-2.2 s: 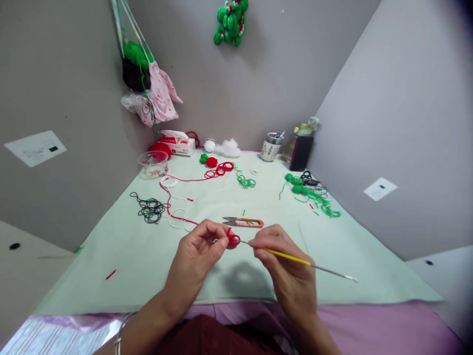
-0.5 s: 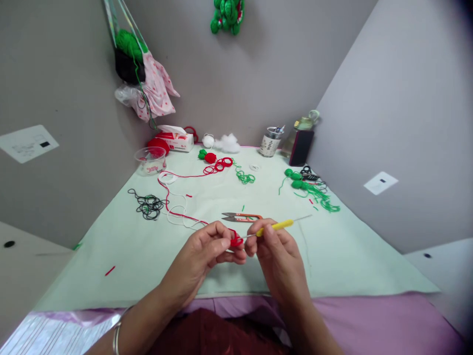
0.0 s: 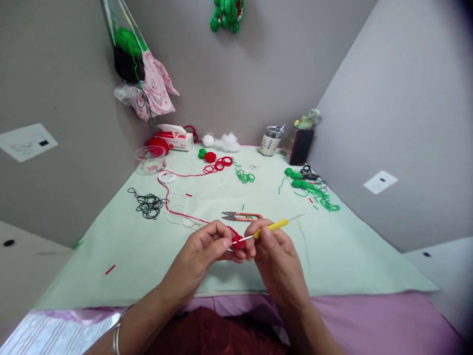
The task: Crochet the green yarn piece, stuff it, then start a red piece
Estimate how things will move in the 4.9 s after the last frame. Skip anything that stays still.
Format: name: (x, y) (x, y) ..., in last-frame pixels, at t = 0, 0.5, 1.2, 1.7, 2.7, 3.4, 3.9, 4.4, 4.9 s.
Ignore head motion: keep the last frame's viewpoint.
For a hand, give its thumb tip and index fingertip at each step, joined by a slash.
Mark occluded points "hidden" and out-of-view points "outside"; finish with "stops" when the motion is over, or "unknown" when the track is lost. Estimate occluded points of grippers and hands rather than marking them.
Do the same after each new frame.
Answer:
yellow-handled crochet hook: (269, 229) (273, 229) (275, 231) (288, 243) (303, 244) (283, 264) (283, 242) (283, 262) (287, 230)
red yarn crochet piece: (237, 242) (242, 239) (245, 246) (237, 236) (232, 232) (239, 240) (242, 239) (240, 239) (234, 238)
left hand: (235, 235)/(234, 246) (244, 247)/(239, 254) (212, 205)/(230, 245) (244, 235)/(245, 219) (241, 233)/(242, 214) (248, 239)/(242, 213) (247, 233)/(245, 219) (244, 234)/(240, 214) (240, 235)/(241, 217)
right hand: (262, 225)/(249, 234) (262, 226)/(251, 233) (264, 228)/(253, 235) (260, 235)/(248, 235) (269, 235)/(257, 232) (250, 238)/(242, 233) (255, 234)/(246, 231) (251, 243)/(241, 237) (270, 230)/(257, 232)

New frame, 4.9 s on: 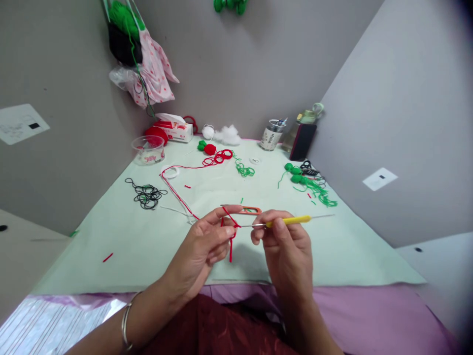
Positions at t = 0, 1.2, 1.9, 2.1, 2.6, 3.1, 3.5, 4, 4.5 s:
yellow-handled crochet hook: (287, 222) (307, 234) (302, 233) (290, 233) (291, 224) (287, 223) (291, 258) (291, 248) (292, 231)
red yarn crochet piece: (234, 229) (240, 228) (237, 227) (241, 228) (236, 227) (245, 232) (244, 232) (245, 230) (245, 227)
left hand: (240, 225)/(241, 208) (245, 227)/(248, 211) (243, 226)/(244, 215) (248, 228)/(248, 215) (242, 226)/(240, 209) (243, 227)/(247, 211) (246, 229)/(249, 214) stops
right hand: (270, 221)/(257, 223) (271, 229)/(257, 229) (268, 228)/(257, 227) (261, 226)/(250, 224) (264, 224)/(252, 224) (272, 222)/(257, 226) (260, 238)/(247, 233) (253, 235)/(242, 230) (266, 224)/(256, 222)

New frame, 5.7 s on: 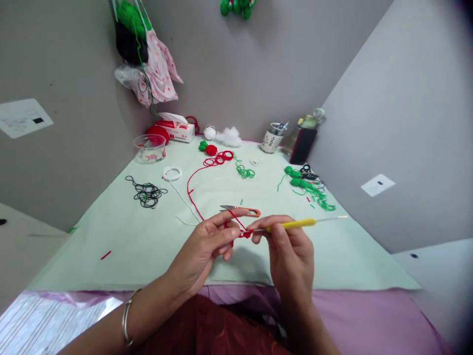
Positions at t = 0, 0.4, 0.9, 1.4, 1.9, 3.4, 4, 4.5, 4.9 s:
yellow-handled crochet hook: (293, 225) (309, 245) (263, 280) (293, 237) (289, 236) (293, 238) (293, 238) (296, 226) (293, 229)
left hand: (245, 227)/(251, 212) (247, 229)/(249, 213) (248, 228)/(250, 213) (250, 228)/(250, 216) (248, 227)/(243, 205) (250, 231)/(251, 215) (250, 231)/(251, 219) (246, 226)/(246, 210) (249, 232)/(253, 215)
right hand: (272, 225)/(258, 227) (268, 233)/(257, 231) (248, 240)/(240, 232) (257, 230)/(247, 227) (260, 228)/(249, 225) (259, 233)/(248, 230) (265, 229)/(256, 226) (274, 225)/(262, 224) (268, 227)/(258, 226)

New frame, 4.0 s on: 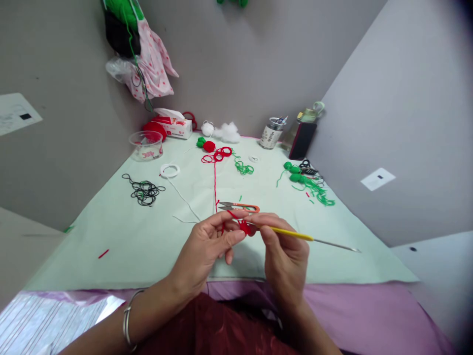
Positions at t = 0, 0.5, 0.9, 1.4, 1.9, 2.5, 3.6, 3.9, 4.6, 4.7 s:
yellow-handled crochet hook: (293, 234) (295, 222) (293, 225) (291, 258) (277, 262) (290, 234) (280, 231) (279, 231) (277, 233) (277, 235)
left hand: (248, 227)/(250, 215) (245, 223)/(245, 207) (247, 228)/(252, 211) (247, 226)/(251, 212) (249, 225)/(251, 211) (250, 225)/(250, 213) (246, 228)/(250, 208) stops
right hand: (264, 225)/(254, 222) (273, 220)/(261, 220) (267, 223)/(257, 222) (258, 235)/(249, 229) (248, 235)/(239, 228) (257, 228)/(248, 224) (248, 225)/(249, 223) (248, 226)/(252, 223) (245, 227)/(248, 226) (244, 227)/(248, 226)

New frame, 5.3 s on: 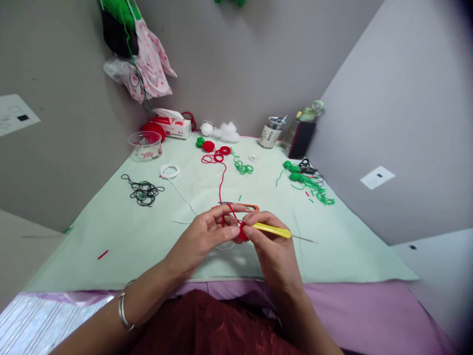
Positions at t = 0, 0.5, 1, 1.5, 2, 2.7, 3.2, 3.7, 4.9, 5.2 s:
yellow-handled crochet hook: (273, 230) (268, 229) (277, 230) (282, 244) (286, 230) (287, 224) (287, 232) (298, 227) (299, 237) (290, 275)
red yarn crochet piece: (241, 234) (243, 240) (247, 233) (245, 223) (242, 229) (239, 233) (242, 232) (236, 230) stops
left hand: (242, 225)/(250, 209) (241, 241)/(255, 218) (237, 228)/(242, 209) (245, 226)/(245, 214) (243, 225)/(239, 198) (240, 227)/(249, 209) (247, 226)/(251, 208) (244, 223)/(242, 206) (242, 225)/(236, 226) (243, 224)/(236, 222)
right hand: (243, 227)/(247, 226) (247, 234)/(253, 235) (250, 228)/(257, 229) (248, 224)/(252, 226) (260, 222)/(247, 222) (265, 222)/(254, 221) (257, 224)/(248, 222) (272, 221)/(260, 220) (266, 228)/(254, 226) (253, 241)/(243, 233)

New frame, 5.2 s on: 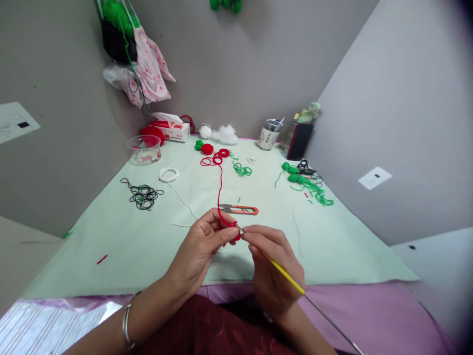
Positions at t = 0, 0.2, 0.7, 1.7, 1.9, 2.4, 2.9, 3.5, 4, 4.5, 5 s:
yellow-handled crochet hook: (288, 277) (290, 271) (295, 248) (285, 232) (285, 232) (283, 232) (286, 242) (284, 258) (279, 229) (284, 249) (289, 233)
red yarn crochet piece: (236, 235) (237, 236) (236, 238) (246, 233) (246, 233) (243, 233) (243, 237) (240, 235) (236, 234) stops
left hand: (242, 227)/(235, 225) (244, 230)/(239, 221) (244, 231)/(240, 220) (239, 229)/(234, 205) (235, 226)/(232, 205) (236, 229)/(237, 208) (244, 238)/(240, 212) (240, 231)/(238, 213) (236, 227)/(235, 211) (238, 227)/(235, 207) (234, 226)/(232, 204)
right hand: (252, 244)/(241, 236) (254, 241)/(245, 234) (259, 234)/(249, 231) (258, 224)/(249, 223) (259, 223)/(250, 223) (257, 226)/(248, 223) (247, 231)/(246, 229) (244, 236)/(243, 232) (255, 225)/(244, 223) (248, 232)/(240, 227) (261, 230)/(248, 227)

